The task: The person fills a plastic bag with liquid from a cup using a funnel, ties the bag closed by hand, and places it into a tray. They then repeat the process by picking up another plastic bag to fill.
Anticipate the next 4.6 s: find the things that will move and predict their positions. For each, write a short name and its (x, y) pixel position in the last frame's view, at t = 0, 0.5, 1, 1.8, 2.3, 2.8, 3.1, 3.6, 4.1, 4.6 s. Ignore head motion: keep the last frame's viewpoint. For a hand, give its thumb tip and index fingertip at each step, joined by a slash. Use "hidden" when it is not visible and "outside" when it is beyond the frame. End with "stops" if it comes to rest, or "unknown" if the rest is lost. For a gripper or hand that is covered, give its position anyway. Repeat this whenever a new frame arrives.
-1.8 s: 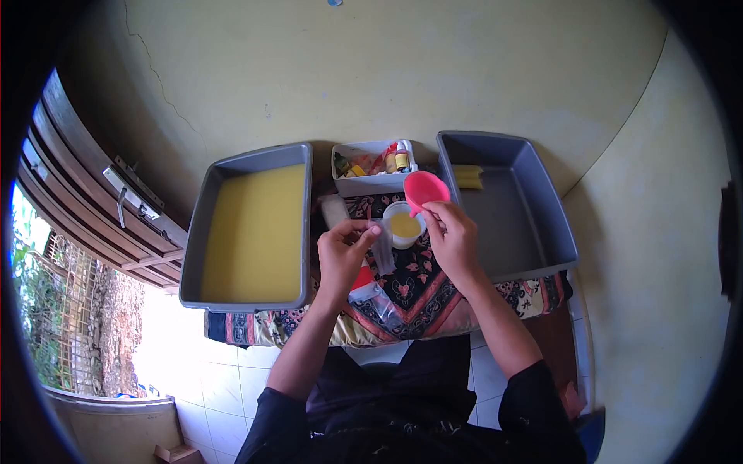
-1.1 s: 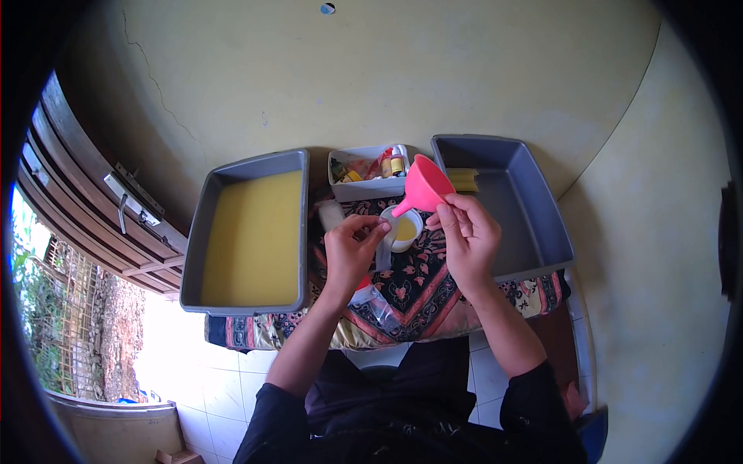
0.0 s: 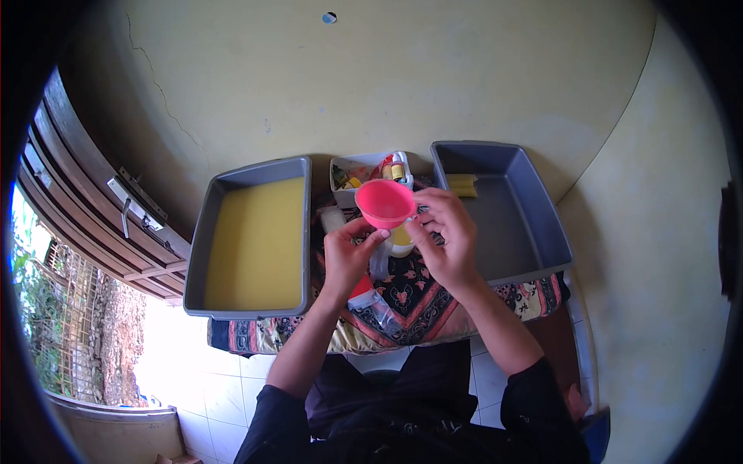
pink funnel: (385, 204) (368, 214) (373, 221) (403, 207) (406, 201) (406, 201) (402, 197) (398, 195) (396, 197) (393, 198)
translucent plastic cup: (401, 240) (401, 234) (412, 217) (418, 152) (417, 145) (414, 146) stops
narrow clear plastic bag: (380, 258) (374, 266) (378, 272) (399, 258) (400, 256) (401, 257) (398, 252) (395, 254) (395, 257) (389, 258)
left hand: (389, 230)/(381, 220) (372, 235)/(371, 227) (377, 244)/(378, 234) (405, 234)/(404, 222) (407, 225)/(406, 214) (407, 224)/(406, 216) (403, 223)/(402, 212) (399, 221)/(398, 212) stops
right hand: (401, 224)/(407, 207) (414, 233)/(415, 245) (427, 216)/(422, 228) (442, 156)/(439, 176) (440, 147)/(443, 170) (440, 148)/(448, 170) (439, 143)/(441, 168) stops

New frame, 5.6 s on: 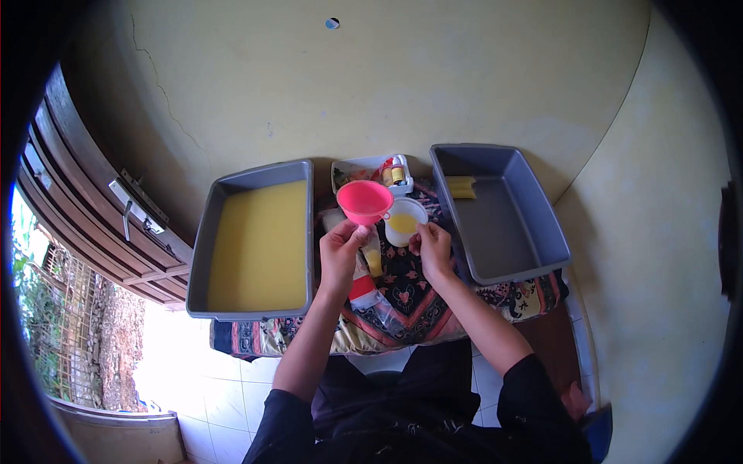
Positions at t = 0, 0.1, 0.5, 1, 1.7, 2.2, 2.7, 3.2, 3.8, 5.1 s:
pink funnel: (365, 202) (363, 202) (367, 206) (395, 207) (393, 223) stops
narrow clear plastic bag: (371, 254) (371, 254) (372, 256) (388, 259) (384, 258) (390, 263) (405, 254) (402, 262) (391, 266) (390, 261)
left hand: (365, 224)/(369, 218) (364, 225)/(369, 218) (365, 228)/(370, 221) (388, 232)/(390, 224) (381, 233)/(380, 230) (400, 239)/(398, 234) (390, 237)/(405, 240) (402, 242)/(417, 254) (403, 235)/(406, 249) (400, 246)/(400, 243)
right hand: (419, 220)/(419, 233) (415, 226)/(415, 239) (403, 231)/(410, 247) (407, 225)/(414, 208) (401, 238)/(405, 222) (397, 250)/(399, 237) (408, 228)/(407, 223) (413, 219)/(409, 226) (414, 233)/(402, 220) (411, 217)/(402, 226)

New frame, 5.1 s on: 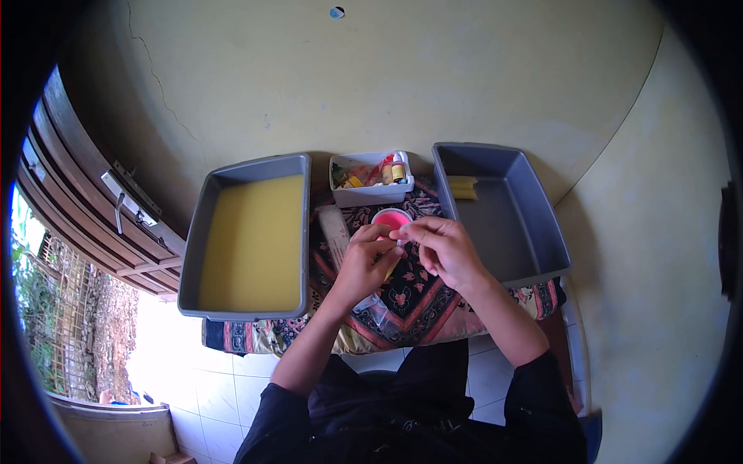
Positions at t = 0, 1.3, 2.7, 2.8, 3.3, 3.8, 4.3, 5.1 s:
narrow clear plastic bag: (389, 267) (386, 272) (390, 278) (389, 279) (395, 290) (394, 282) (395, 283) (392, 274)
left hand: (400, 250)/(400, 247) (397, 263)/(396, 254) (397, 253)/(395, 249) (400, 254)/(396, 250) (405, 260)/(401, 253) (399, 259)/(398, 248) (397, 259)/(396, 251) (403, 266)/(396, 254)
right hand: (413, 222)/(403, 230) (402, 252)/(405, 263) (409, 254)/(407, 249) (411, 254)/(408, 247) (409, 254)/(408, 243) (414, 258)/(407, 241) (405, 257)/(405, 260) (405, 260)/(401, 241)

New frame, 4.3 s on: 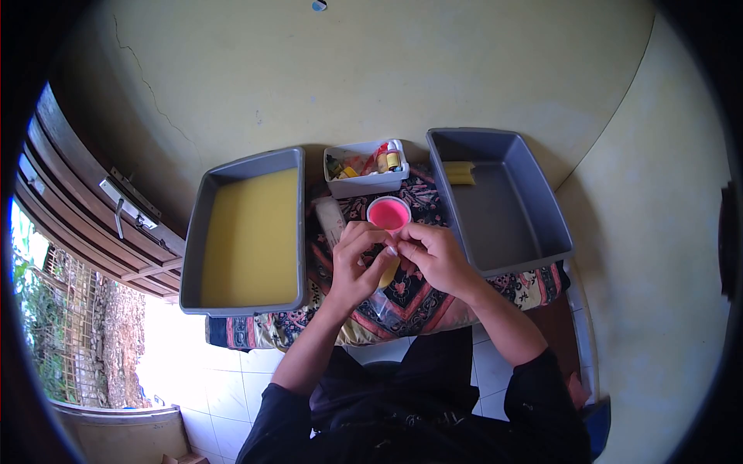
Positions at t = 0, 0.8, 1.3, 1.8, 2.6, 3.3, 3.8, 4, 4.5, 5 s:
narrow clear plastic bag: (389, 270) (385, 261) (395, 275) (413, 271) (411, 259) (399, 258) (389, 256) (395, 255) (392, 250) (390, 266)
left hand: (390, 246)/(388, 238) (396, 253)/(388, 241) (403, 262)/(399, 250) (409, 261)/(396, 251) (403, 241)/(389, 238) (379, 227)/(377, 231) (382, 229)/(386, 229) (384, 230)/(387, 230) (391, 230)/(393, 229) (393, 242)/(398, 246)
right hand: (398, 243)/(398, 247) (397, 246)/(392, 228) (400, 239)/(400, 244) (416, 228)/(417, 236) (411, 210)/(414, 218) (386, 213)/(387, 221) (388, 204)/(389, 213) (392, 198)/(393, 207) (391, 197)/(393, 208) (403, 190)/(406, 204)

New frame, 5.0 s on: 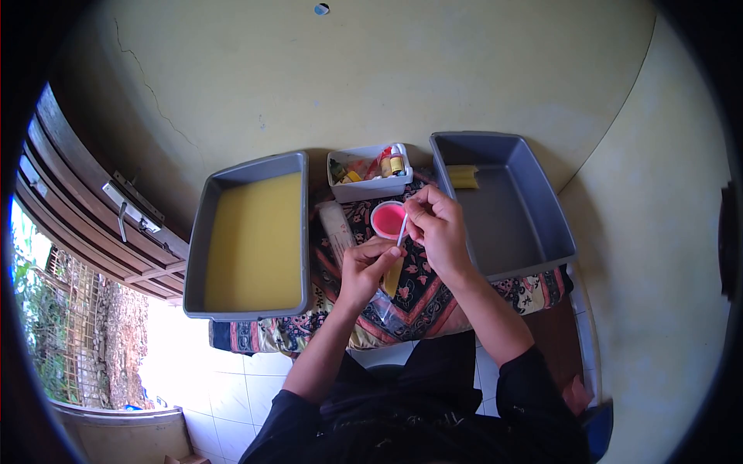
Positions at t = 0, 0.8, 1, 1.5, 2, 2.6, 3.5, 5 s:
narrow clear plastic bag: (394, 271) (387, 232) (401, 227) (431, 218) (493, 199) (479, 182) (470, 186) (476, 182)
left hand: (397, 248)/(402, 252) (384, 232)/(382, 213) (385, 227)/(379, 205) (395, 218)/(398, 210) (462, 197)/(454, 194) (454, 177)/(450, 173) (445, 181)/(442, 176) (456, 172)/(453, 168)
right hand: (407, 196)/(410, 210) (398, 249)/(403, 226) (414, 242)/(418, 227) (455, 221)/(456, 210) (513, 196)/(508, 197) (491, 179)/(488, 179) (476, 195)/(474, 192) (482, 185)/(487, 182)

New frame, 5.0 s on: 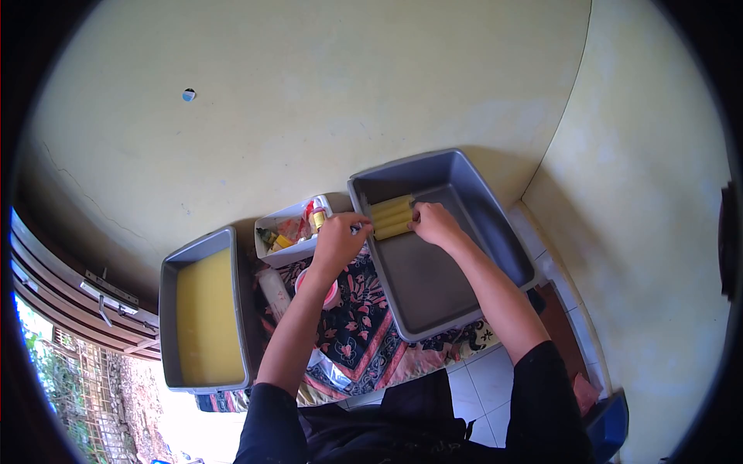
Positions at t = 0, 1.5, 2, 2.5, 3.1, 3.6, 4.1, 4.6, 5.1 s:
narrow clear plastic bag: (392, 230) (365, 254) stops
narrow clear plastic bag: (333, 370) (329, 366) (324, 358) (313, 334) (313, 314) (310, 314) (306, 338) (300, 341) (294, 339)
left hand: (368, 224)/(365, 218) (307, 362)/(308, 347) (311, 354)/(311, 347) (303, 342)/(306, 339) (281, 334)/(286, 336) (284, 335)/(279, 329) (290, 329)/(293, 318) (278, 331)/(281, 329) (277, 331)/(276, 329)
right hand: (412, 222)/(418, 217) (324, 365)/(334, 351) (314, 355)/(321, 350) (300, 326)/(306, 318) (325, 287)/(335, 264) (322, 283)/(330, 258) (294, 332)/(285, 306) (311, 308)/(311, 296) (311, 305)/(309, 296)

